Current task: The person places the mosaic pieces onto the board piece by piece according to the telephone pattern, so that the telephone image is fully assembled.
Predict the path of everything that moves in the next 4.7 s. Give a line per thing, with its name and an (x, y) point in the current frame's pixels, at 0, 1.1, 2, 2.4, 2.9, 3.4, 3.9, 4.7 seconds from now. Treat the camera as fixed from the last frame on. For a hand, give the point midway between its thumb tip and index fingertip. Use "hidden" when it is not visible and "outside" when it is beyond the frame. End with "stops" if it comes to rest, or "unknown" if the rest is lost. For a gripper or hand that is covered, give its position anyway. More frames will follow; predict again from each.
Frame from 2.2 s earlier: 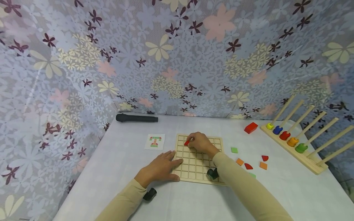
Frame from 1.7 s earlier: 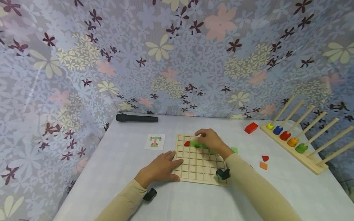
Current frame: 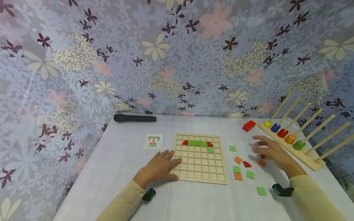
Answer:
green square mosaic tile: (233, 148) (233, 146) (222, 131) (209, 131) (190, 141) (184, 148) stops
right hand: (254, 142) (237, 146) (225, 131) (213, 131) (195, 140) (189, 147) (190, 148) (263, 161)

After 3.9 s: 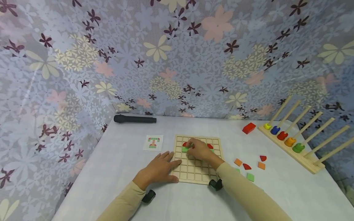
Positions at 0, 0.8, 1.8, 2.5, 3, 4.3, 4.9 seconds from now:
orange square mosaic tile: (262, 166) (261, 165) (263, 167) (264, 161) (253, 150) (200, 149) (198, 150)
right hand: (191, 150) (263, 163) (266, 167) (267, 160) (257, 150) (204, 148) (203, 148)

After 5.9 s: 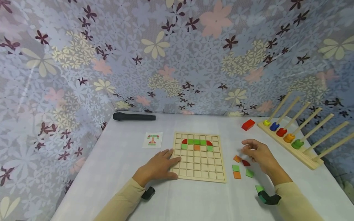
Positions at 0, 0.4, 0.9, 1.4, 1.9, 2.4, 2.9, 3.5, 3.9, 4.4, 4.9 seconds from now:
orange square mosaic tile: (237, 159) (237, 159) (236, 158) (236, 159) (235, 151) (229, 144) (209, 144) (197, 152) stops
right hand: (244, 145) (245, 149) (240, 156) (239, 159) (236, 149) (232, 143) (214, 144) (202, 151) (201, 152) (202, 153) (239, 152)

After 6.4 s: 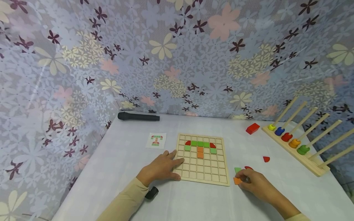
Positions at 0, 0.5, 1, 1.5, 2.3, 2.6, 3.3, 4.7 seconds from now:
orange square mosaic tile: (237, 180) (239, 180) (240, 176) (241, 166) (219, 157) (210, 157) (200, 161) (200, 161)
right hand: (240, 180) (241, 180) (239, 176) (241, 163) (223, 156) (213, 156) (205, 161) (273, 152)

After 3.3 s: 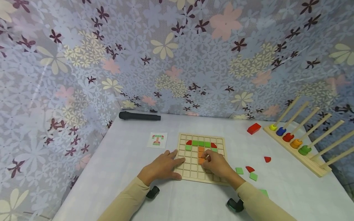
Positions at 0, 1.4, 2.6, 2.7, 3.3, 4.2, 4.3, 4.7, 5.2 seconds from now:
red quarter-circle mosaic tile: (268, 159) (268, 159) (264, 156) (264, 156) (269, 151) (248, 141) (242, 141) (221, 145) (209, 161)
right hand: (206, 161) (275, 152) (266, 157) (267, 158) (269, 151) (249, 140) (244, 140) (224, 145) (212, 161)

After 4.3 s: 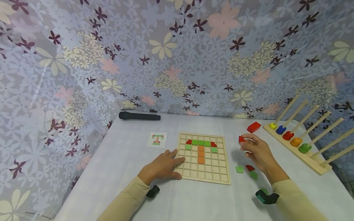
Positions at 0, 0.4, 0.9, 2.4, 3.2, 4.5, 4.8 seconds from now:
red quarter-circle mosaic tile: (241, 139) (220, 144) (209, 160) stops
red quarter-circle mosaic tile: (250, 168) (250, 168) (250, 168) (250, 168) (250, 166) (253, 153) (245, 151)
right hand: (243, 139) (223, 144) (212, 160) (258, 150) (251, 167) (254, 152) (246, 148)

